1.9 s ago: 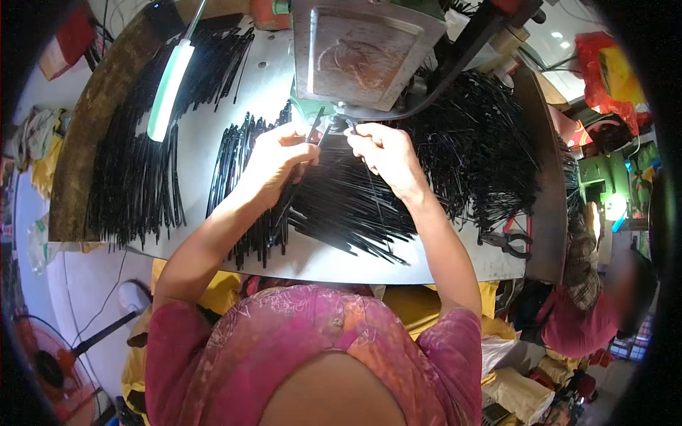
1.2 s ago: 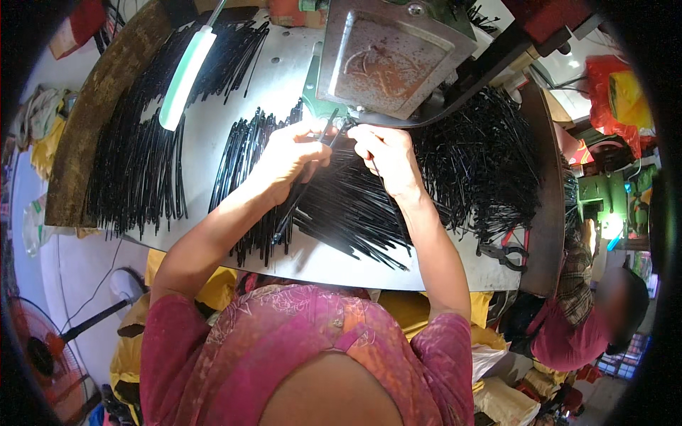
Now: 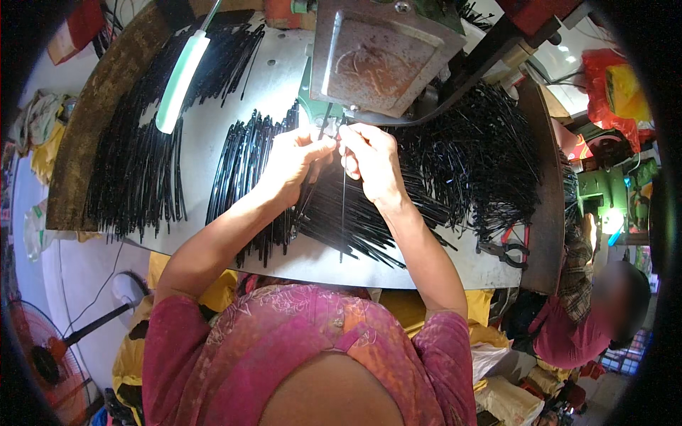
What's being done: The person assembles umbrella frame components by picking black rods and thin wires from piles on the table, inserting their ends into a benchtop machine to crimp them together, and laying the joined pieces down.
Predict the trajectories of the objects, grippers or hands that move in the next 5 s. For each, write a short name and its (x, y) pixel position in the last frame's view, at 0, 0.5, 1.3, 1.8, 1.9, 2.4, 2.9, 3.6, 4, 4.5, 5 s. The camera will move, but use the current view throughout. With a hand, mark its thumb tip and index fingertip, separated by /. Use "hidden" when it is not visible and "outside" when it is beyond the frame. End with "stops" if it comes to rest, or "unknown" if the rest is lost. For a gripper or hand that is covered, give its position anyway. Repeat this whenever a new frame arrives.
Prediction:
thin black wire: (344, 194) (311, 193) hidden hidden hidden hidden hidden hidden hidden hidden hidden
short black strut: hidden hidden hidden hidden hidden (322, 143) (319, 123) (326, 125) (330, 125) (344, 136) (359, 147)
thin black linking wire: hidden hidden hidden hidden (435, 201) (373, 153) (358, 136) (355, 129) (356, 129) hidden hidden
left hand: (334, 144)/(332, 145) (327, 137)/(318, 147) (238, 142)/(232, 129) (342, 162)/(338, 156) (340, 161)/(333, 156) (309, 154)/(309, 147) (316, 134)/(317, 125) (322, 135)/(326, 124) (322, 132)/(327, 125) (353, 169)/(357, 160) (221, 150)/(214, 151)
right hand: (344, 131)/(340, 142) (348, 143)/(342, 150) (452, 165)/(449, 169) (437, 206)/(434, 204) (424, 195)/(420, 201) (373, 166)/(370, 162) (354, 144)/(349, 144) (358, 136)/(349, 137) (357, 133)/(349, 135) (356, 138)/(346, 143) (378, 137)/(371, 144)

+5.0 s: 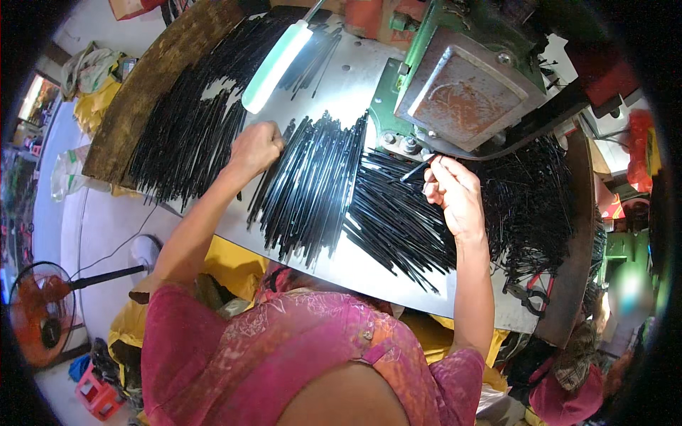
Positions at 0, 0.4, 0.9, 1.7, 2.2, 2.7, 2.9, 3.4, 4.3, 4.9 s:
short black strut: (418, 169) (451, 174) (446, 160) (444, 156) hidden hidden hidden (419, 173) hidden hidden
black channel rod: hidden (267, 169) (340, 168) (347, 161) (347, 155) (350, 151) (349, 149) (367, 186) (410, 139) (410, 139)
left hand: (282, 141)/(273, 141) (276, 138)/(269, 138) (367, 148)/(365, 144) (379, 147)/(381, 141) (383, 142)/(389, 136) (383, 145)/(385, 141) (380, 144)/(386, 137) (373, 179)/(367, 193) (389, 126)/(393, 133) (392, 128)/(394, 136)
right hand: (437, 163)/(430, 168) (445, 173)/(440, 173) (439, 159)/(434, 157) (441, 153)/(434, 148) (438, 151)/(430, 144) (438, 152)/(430, 144) (439, 153)/(430, 145) (403, 173)/(400, 181) (456, 150)/(441, 146) (454, 153)/(441, 150)

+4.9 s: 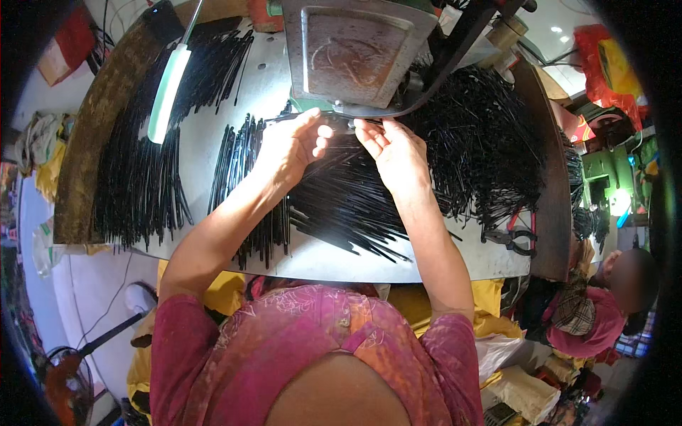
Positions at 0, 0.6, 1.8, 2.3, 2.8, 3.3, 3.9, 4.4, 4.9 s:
black channel rod: (337, 116) (335, 116) (302, 180) (301, 183) (302, 182) (304, 181) (288, 176) (303, 173) (295, 172)
thin black wire: hidden hidden hidden (386, 201) (384, 191) (381, 190) (370, 199) (342, 191) (314, 197)
left hand: (314, 111)/(320, 117) (314, 112)/(321, 117) (315, 134)/(316, 139) (319, 154)/(322, 128) (318, 153)/(325, 124) (321, 150)/(327, 118) (313, 147)/(306, 148) (326, 141)/(322, 134) (322, 135)/(314, 139)
right hand: (388, 117)/(373, 117) (387, 114)/(373, 117) (488, 177)/(491, 168) (356, 142)/(353, 136) (341, 131)/(359, 138) (343, 125)/(345, 133) (347, 136)/(344, 143) (335, 128)/(334, 138) (346, 145)/(342, 154)

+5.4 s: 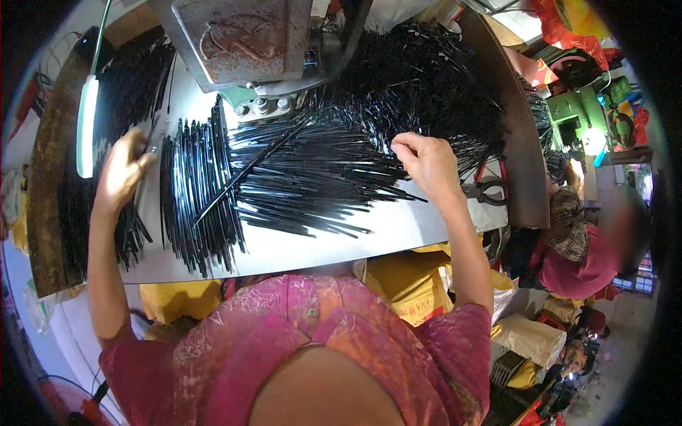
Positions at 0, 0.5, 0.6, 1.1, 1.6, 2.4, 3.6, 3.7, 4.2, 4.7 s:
black channel rod: (139, 176) (127, 201) (127, 201) hidden hidden hidden hidden hidden hidden hidden
thin black wire: (192, 190) (136, 193) stops
black rod: (249, 168) (228, 180) (229, 180) hidden hidden hidden hidden hidden hidden hidden
short black strut: hidden hidden hidden hidden hidden (246, 125) (249, 113) (248, 113) (249, 112) (252, 109)
thin black linking wire: hidden hidden hidden hidden (410, 160) (300, 130) (284, 112) stops
left hand: (151, 151)/(142, 138) (262, 162)/(250, 156) (263, 159)/(252, 154) (223, 144)/(211, 133) (275, 139)/(274, 137) (233, 147)/(234, 154) (236, 129)/(241, 121) (236, 128)/(241, 120) (235, 128)/(241, 119) (231, 127)/(240, 113)
right hand: (395, 145)/(395, 144) (379, 136)/(388, 139) (381, 136)/(388, 140) (392, 154)/(397, 154) (398, 162)/(401, 163) (296, 118)/(292, 124) (282, 110)/(279, 117) stops

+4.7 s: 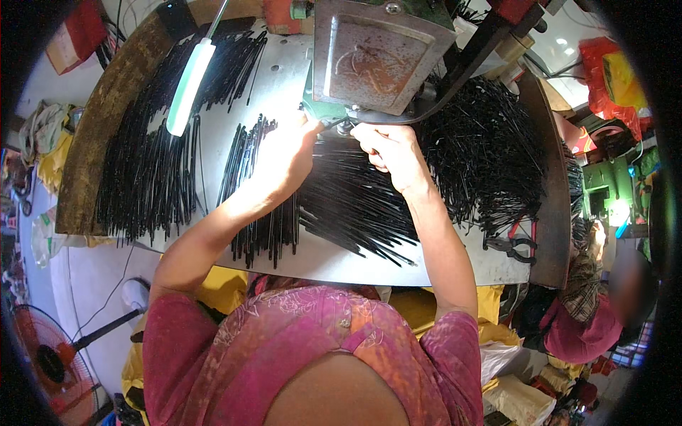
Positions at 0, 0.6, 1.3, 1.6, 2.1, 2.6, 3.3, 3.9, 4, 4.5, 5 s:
short black strut: (331, 125) (367, 155) (395, 144) (394, 137) (402, 135) (403, 128) (398, 128) (373, 135) (369, 137) (345, 144) (354, 173)
black channel rod: hidden hidden (259, 178) (286, 166) (289, 159) (288, 158) (292, 157) (282, 149) (281, 148) (323, 180) (318, 177)
left hand: (308, 136)/(319, 125) (309, 163)/(302, 159) (274, 145)/(265, 150) (315, 148)/(320, 134) (313, 141)/(318, 125) (316, 140)/(320, 126) (317, 139)/(322, 125) (309, 136)/(322, 119) (305, 134)/(315, 117) (324, 184)/(322, 192) (330, 177)/(324, 187)
right hand: (360, 132)/(359, 139) (370, 136)/(362, 143) (398, 128)/(389, 132) (389, 136)/(385, 143) (381, 138)/(377, 141) (385, 127)/(378, 125) (377, 125)/(374, 118) (382, 125)/(379, 121) (383, 126)/(380, 126) (328, 153)/(330, 169) (368, 137)/(363, 149)

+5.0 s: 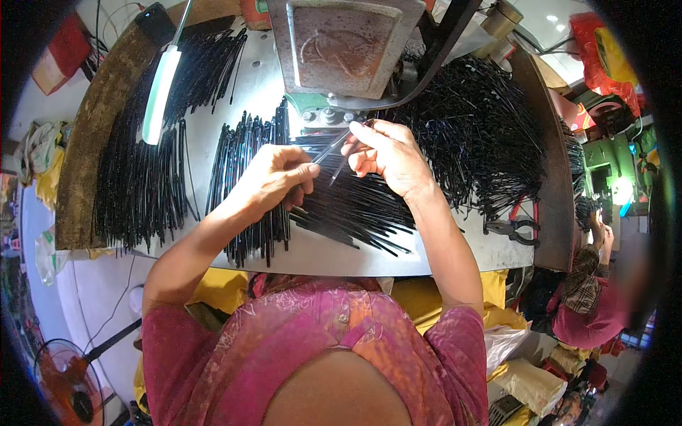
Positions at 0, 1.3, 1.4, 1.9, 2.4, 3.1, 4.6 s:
short black strut: (343, 163) hidden hidden hidden hidden (317, 171) (290, 189)
black channel rod: (307, 170) (336, 110) (339, 108) (337, 107) (342, 113) (321, 151) (296, 178)
left hand: (319, 169)/(314, 180) (304, 104)/(312, 115) (305, 99)/(311, 104) (308, 98)/(307, 104) (305, 107)/(311, 114) (284, 108)/(293, 111) (313, 140)/(317, 115)
right hand: (355, 126)/(351, 138) (385, 109)/(373, 107) (386, 108)/(373, 105) (384, 108)/(370, 105) (386, 115)/(374, 112) (486, 182)/(485, 172) (346, 122)/(339, 126)

